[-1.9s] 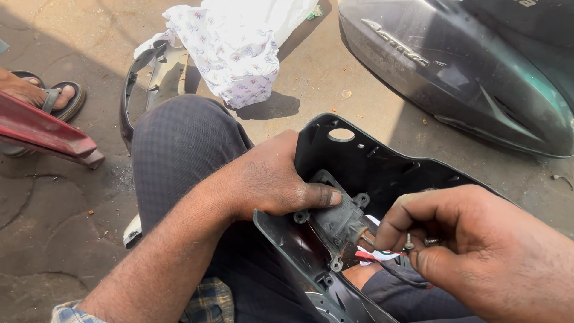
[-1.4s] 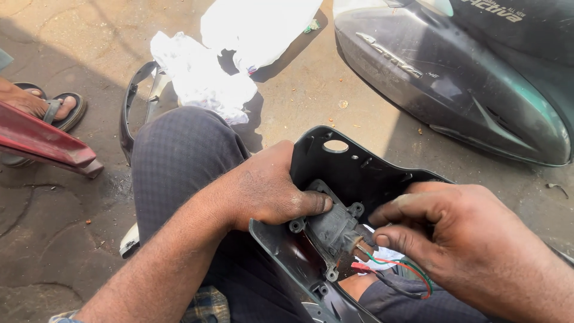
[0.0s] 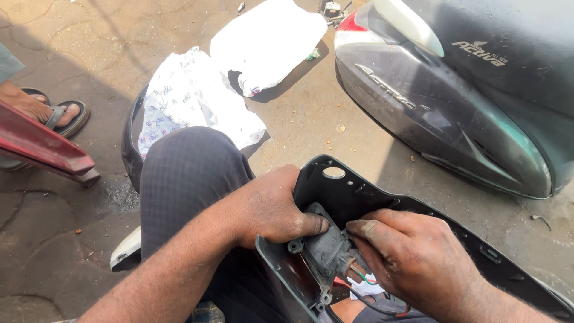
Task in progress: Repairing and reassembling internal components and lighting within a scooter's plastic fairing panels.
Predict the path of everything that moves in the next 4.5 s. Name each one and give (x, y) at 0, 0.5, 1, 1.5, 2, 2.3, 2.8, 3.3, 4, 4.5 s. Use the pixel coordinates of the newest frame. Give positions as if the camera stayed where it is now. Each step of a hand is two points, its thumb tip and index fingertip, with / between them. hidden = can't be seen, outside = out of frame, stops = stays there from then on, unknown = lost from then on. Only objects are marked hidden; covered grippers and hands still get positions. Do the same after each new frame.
black plastic scooter fairing panel: (381, 205) (373, 208) (369, 204) (370, 208) (365, 206) (365, 209) (353, 209) (358, 204) (424, 264) (426, 265)
grey indicator lamp with wires: (326, 249) (327, 251) (331, 244) (334, 246) (324, 244) (317, 229) (319, 238) (322, 246) (327, 254) (331, 257)
left hand: (320, 228)/(316, 209) (319, 229)/(313, 212) (322, 229)/(320, 211) (328, 233)/(324, 216) (323, 233)/(330, 210) (316, 238)/(330, 219) (317, 229)/(328, 209) (320, 232)/(331, 204) (327, 229)/(330, 208) (334, 227)/(337, 207)
right hand: (357, 246)/(353, 228) (359, 256)/(356, 238) (361, 238)/(357, 227) (360, 243)/(366, 235) (356, 245)/(369, 239) (348, 241)/(359, 238) (340, 237)/(342, 236) (351, 248)/(350, 240) outside outside/(334, 322)

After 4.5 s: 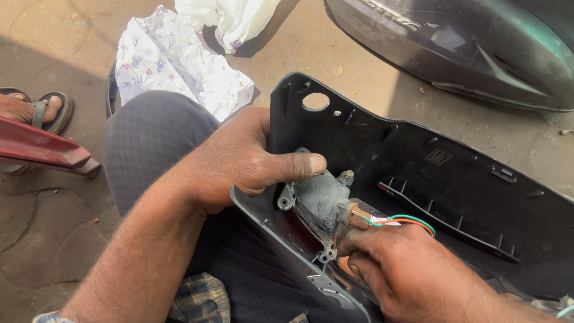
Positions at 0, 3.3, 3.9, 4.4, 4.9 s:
black plastic scooter fairing panel: (422, 193) hidden hidden (412, 214) (406, 202)
grey indicator lamp with wires: (320, 201) hidden hidden (321, 225) (319, 212)
small metal screw: (349, 174) hidden hidden (347, 204) (345, 187)

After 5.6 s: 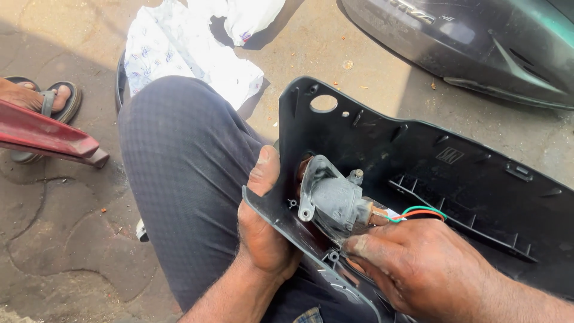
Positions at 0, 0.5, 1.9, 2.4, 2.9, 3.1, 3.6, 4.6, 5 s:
black plastic scooter fairing panel: (430, 184) (434, 184) hidden hidden (429, 188) (438, 188) (441, 187) stops

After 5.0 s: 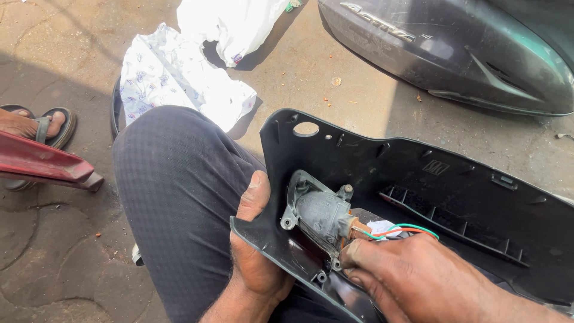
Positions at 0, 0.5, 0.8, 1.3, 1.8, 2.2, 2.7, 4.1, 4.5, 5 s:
right hand: (360, 286)/(357, 272) (364, 292)/(354, 274) (364, 287)/(358, 275) (351, 280)/(340, 264) (366, 269)/(338, 268) (349, 277)/(338, 263) (352, 281)/(343, 264) (358, 289)/(338, 263) (352, 292)/(342, 265) (357, 293)/(340, 266)

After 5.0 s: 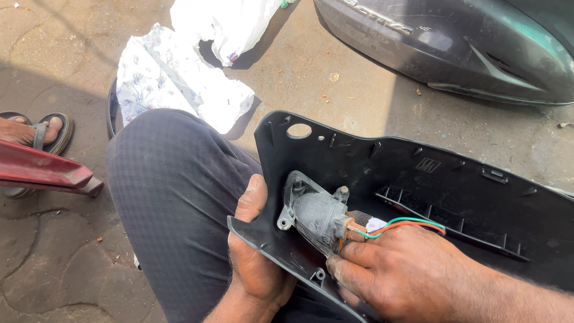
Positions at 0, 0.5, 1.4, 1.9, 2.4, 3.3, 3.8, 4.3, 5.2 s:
black plastic scooter fairing panel: (414, 193) (414, 190) (421, 192) (421, 213) (379, 34) (357, 6) (462, 0) (449, 195) (403, 173)
grey indicator lamp with wires: (318, 215) (319, 213) (322, 213) (304, 218) (293, 84) (290, 62) (336, 89) (340, 214) (328, 246)
small metal screw: (343, 189) (344, 188) (347, 188) (330, 190) hidden hidden (344, 46) (366, 187) hidden
small metal screw: hidden hidden hidden (322, 268) hidden hidden hidden (353, 265) hidden
left hand: (246, 182)/(307, 187) (249, 181)/(307, 189) (251, 174)/(307, 170) (301, 172)/(306, 164) (276, 49)/(283, 47) (272, 32)/(276, 29) (306, 56)/(314, 43) (330, 181)/(345, 161) (331, 165)/(347, 166)
right hand: (356, 294)/(339, 268) (354, 295)/(339, 265) (358, 290)/(330, 247) outside/(571, 26) unknown

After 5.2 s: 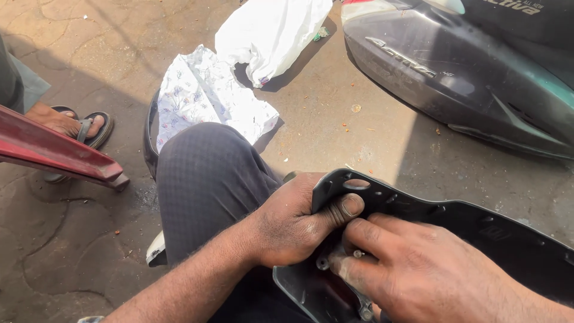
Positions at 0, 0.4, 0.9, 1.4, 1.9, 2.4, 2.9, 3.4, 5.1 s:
black plastic scooter fairing panel: (439, 220) (428, 213) (435, 221) (436, 226) (438, 222) (441, 220) (440, 215) (441, 217) hidden
small metal screw: (359, 254) (342, 258) (318, 265) (318, 263) (319, 261) (318, 262) hidden hidden hidden
left hand: (366, 201)/(378, 202) (354, 216)/(367, 207) (359, 199)/(380, 202) (347, 184)/(376, 197) (352, 183)/(367, 203) stops
right hand: (367, 289)/(344, 265) (352, 280)/(345, 266) (334, 276)/(326, 266) (321, 285)/(310, 268) (344, 268)/(326, 255) (341, 269)/(327, 260) (332, 278)/(321, 260) (335, 274)/(327, 260) (448, 192)/(448, 182)

